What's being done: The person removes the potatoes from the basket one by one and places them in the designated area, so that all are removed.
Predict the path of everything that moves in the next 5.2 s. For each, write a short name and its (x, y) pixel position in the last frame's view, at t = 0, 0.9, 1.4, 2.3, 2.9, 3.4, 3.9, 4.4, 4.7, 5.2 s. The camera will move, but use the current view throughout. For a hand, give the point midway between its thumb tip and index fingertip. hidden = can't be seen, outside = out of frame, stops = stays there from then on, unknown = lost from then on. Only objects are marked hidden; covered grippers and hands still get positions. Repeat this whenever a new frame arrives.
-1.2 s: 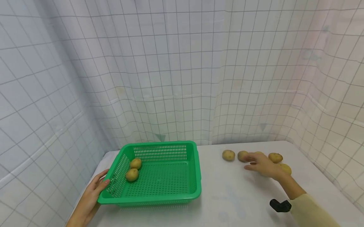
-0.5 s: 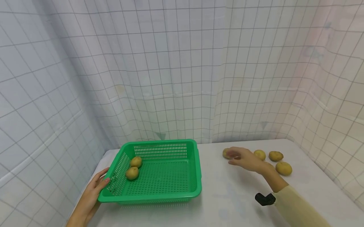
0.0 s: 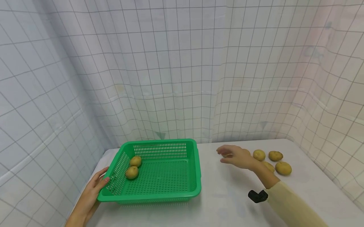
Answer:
round yellow potato: (131, 172) (131, 172) (131, 172) (131, 172) (131, 172) (131, 172) (132, 172) (134, 173) (134, 173) (134, 165)
right hand: (212, 156) (194, 147) (181, 147) (154, 150) (138, 158) (130, 164) (125, 171) (127, 174) (127, 172) (127, 164)

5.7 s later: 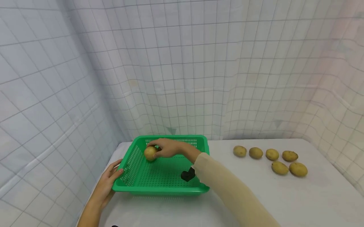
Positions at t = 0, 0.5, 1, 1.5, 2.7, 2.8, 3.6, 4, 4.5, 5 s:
round yellow potato: (150, 153) (162, 149) (172, 148) (177, 147) (193, 148) (194, 148) (208, 148) (221, 151) (230, 155) (242, 160)
right hand: (144, 152) (155, 149) (165, 147) (170, 147) (186, 147) (188, 148) (202, 147) (214, 149) (224, 153) (236, 157)

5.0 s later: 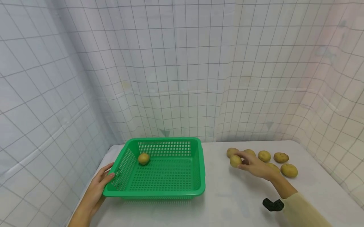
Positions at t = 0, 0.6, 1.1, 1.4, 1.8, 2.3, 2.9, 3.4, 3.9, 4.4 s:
round yellow potato: (235, 161) (247, 163) (250, 166) (250, 167) stops
right hand: (230, 159) (240, 161) (243, 164) (243, 166) (246, 166) (245, 166) (245, 167) (244, 163) (237, 160) (228, 155)

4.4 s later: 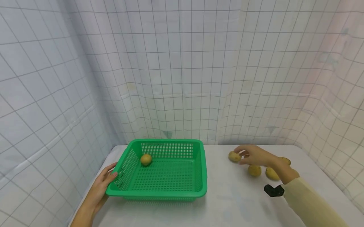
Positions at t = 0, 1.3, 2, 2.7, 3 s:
right hand: (230, 157) (211, 156) (197, 155) (186, 153) (177, 150)

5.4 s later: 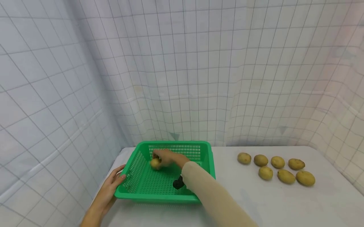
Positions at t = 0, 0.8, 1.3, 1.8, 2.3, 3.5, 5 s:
round yellow potato: (156, 164) (163, 156) (168, 154) (172, 156) (176, 156) (192, 154) (219, 150)
right hand: (149, 164) (155, 156) (161, 153) (165, 155) (169, 156) (184, 154) (211, 150)

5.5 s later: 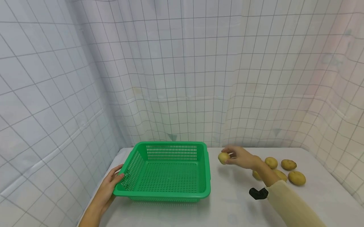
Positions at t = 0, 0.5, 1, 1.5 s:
round yellow potato: (224, 158) (234, 165) (240, 170) (241, 171)
right hand: (217, 157) (227, 165) (233, 169) (236, 171)

